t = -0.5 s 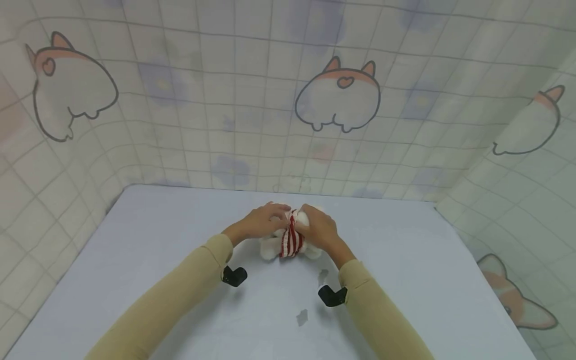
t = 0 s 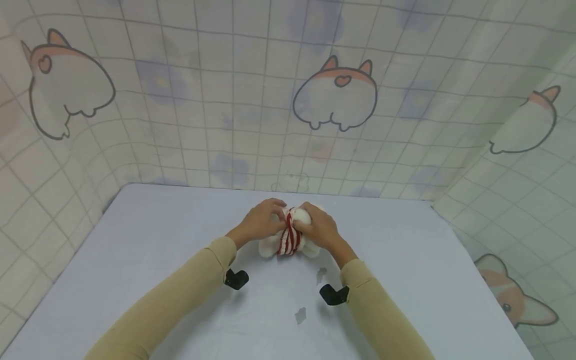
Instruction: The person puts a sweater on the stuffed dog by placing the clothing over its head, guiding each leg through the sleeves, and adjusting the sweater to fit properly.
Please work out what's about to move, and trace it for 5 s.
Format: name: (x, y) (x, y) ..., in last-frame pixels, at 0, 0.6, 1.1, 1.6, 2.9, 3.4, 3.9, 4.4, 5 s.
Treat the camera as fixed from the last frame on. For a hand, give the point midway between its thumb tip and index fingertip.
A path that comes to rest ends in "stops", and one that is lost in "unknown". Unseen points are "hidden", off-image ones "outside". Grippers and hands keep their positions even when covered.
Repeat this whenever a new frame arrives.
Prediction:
white stuffed dog: (289, 234) (292, 232) (289, 230) (293, 228) (302, 219) (310, 212) (295, 214) (293, 216) (284, 214)
red and white striped sweater: (289, 237) (285, 234) (279, 230) (283, 233) (292, 224) (305, 227) (301, 232) (298, 231) (293, 216)
left hand: (284, 223) (273, 218) (258, 222) (273, 205) (293, 202) (289, 211) (283, 196) (293, 203) (277, 200)
right hand: (295, 216) (298, 212) (296, 206) (314, 203) (319, 215) (325, 197) (301, 191) (294, 202) (308, 221)

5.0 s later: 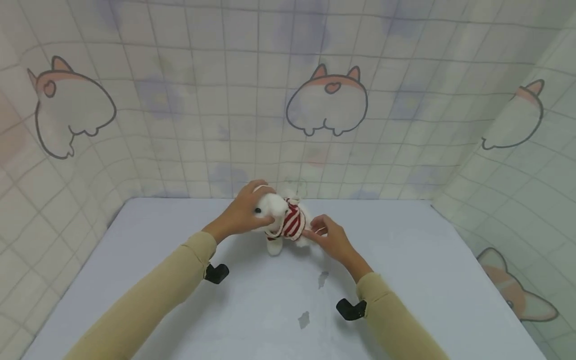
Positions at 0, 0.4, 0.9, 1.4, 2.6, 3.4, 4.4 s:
white stuffed dog: (283, 219) (279, 222) (283, 236) (285, 236) (286, 239) (286, 244) (286, 247)
red and white striped sweater: (292, 221) (288, 221) (292, 232) (294, 232) (295, 235) (298, 237) (300, 240)
left hand: (275, 206) (266, 210) (269, 232) (272, 206) (289, 219) (292, 225) (291, 232)

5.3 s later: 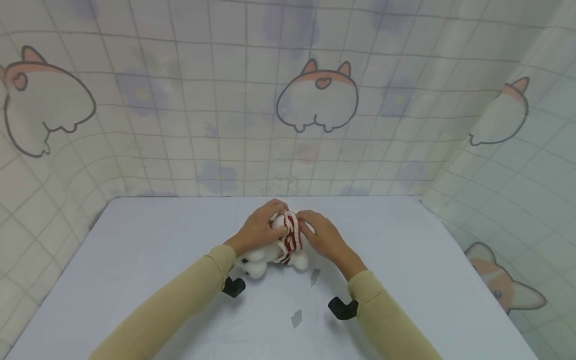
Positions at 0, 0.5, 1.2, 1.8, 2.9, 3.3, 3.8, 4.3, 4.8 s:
white stuffed dog: (276, 246) (276, 247) (273, 247) (277, 251) (271, 248) (268, 245) (262, 249) (264, 245) (263, 244)
red and white striped sweater: (290, 236) (287, 247) (284, 249) (287, 258) (281, 255) (276, 249) (272, 250) (275, 247) (275, 246)
left hand: (286, 222) (284, 222) (285, 222) (295, 236) (285, 234) (270, 234) (254, 239) (248, 226) (242, 225)
right hand: (295, 219) (292, 226) (302, 233) (301, 232) (296, 229) (280, 230) (270, 234) (277, 227) (295, 212)

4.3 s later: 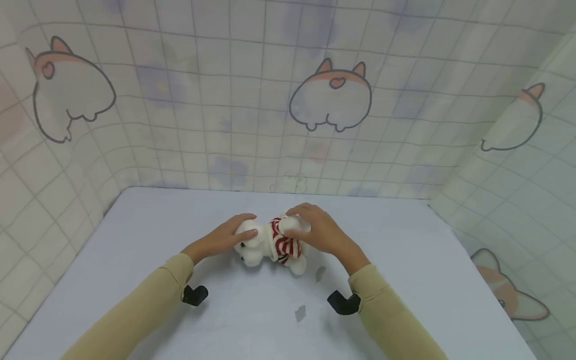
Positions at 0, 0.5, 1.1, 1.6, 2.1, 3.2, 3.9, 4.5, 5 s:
white stuffed dog: (273, 241) (272, 240) (275, 233) (278, 225) (279, 225) (273, 222) (276, 215) stops
red and white striped sweater: (284, 243) (283, 242) (281, 240) (280, 229) (276, 234) (270, 231) (275, 218) stops
left hand: (258, 222) (252, 220) (256, 214) (262, 206) (282, 212) (267, 197) (263, 189) (264, 219) (265, 217)
right hand: (286, 223) (305, 210) (305, 208) (306, 211) (299, 220) (286, 227) (288, 226) (287, 218) (286, 217)

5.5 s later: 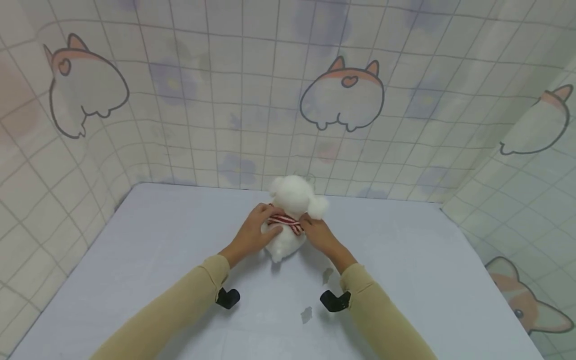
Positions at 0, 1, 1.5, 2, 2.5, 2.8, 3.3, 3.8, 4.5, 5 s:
white stuffed dog: (289, 216) (283, 207) (285, 203) (283, 204) (283, 205) (284, 211) (283, 207) (286, 211) (285, 202) (285, 202)
red and white striped sweater: (285, 222) (281, 210) (281, 206) (282, 213) (282, 214) (283, 223) (283, 219) (284, 224) (284, 216) (284, 215)
left hand: (283, 219) (270, 214) (270, 208) (271, 223) (276, 226) (273, 235) (276, 231) (275, 237) (270, 219) (268, 225)
right hand: (299, 221) (288, 221) (288, 217) (294, 218) (293, 224) (294, 235) (295, 228) (293, 239) (297, 221) (302, 228)

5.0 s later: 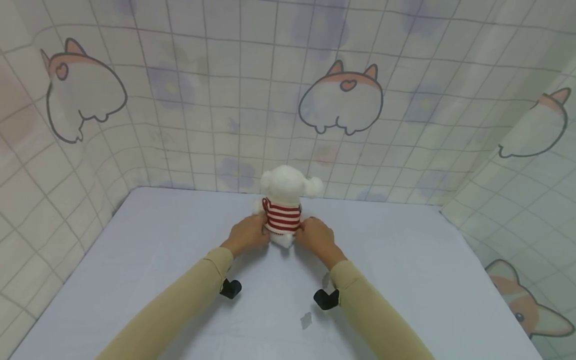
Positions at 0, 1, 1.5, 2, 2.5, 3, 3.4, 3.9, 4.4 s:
white stuffed dog: (284, 205) (282, 205) (295, 206) (311, 202) (310, 201) (312, 203) (308, 206) (297, 208) (293, 208)
red and white striped sweater: (283, 218) (282, 218) (295, 220) (309, 212) (311, 214) (312, 215) (309, 217) (298, 213) (295, 213)
left hand: (267, 229) (264, 212) (279, 222) (304, 225) (289, 212) (300, 217) (292, 208) (282, 212) (279, 216)
right hand: (301, 232) (291, 211) (304, 208) (314, 206) (324, 206) (328, 212) (325, 214) (313, 212) (310, 215)

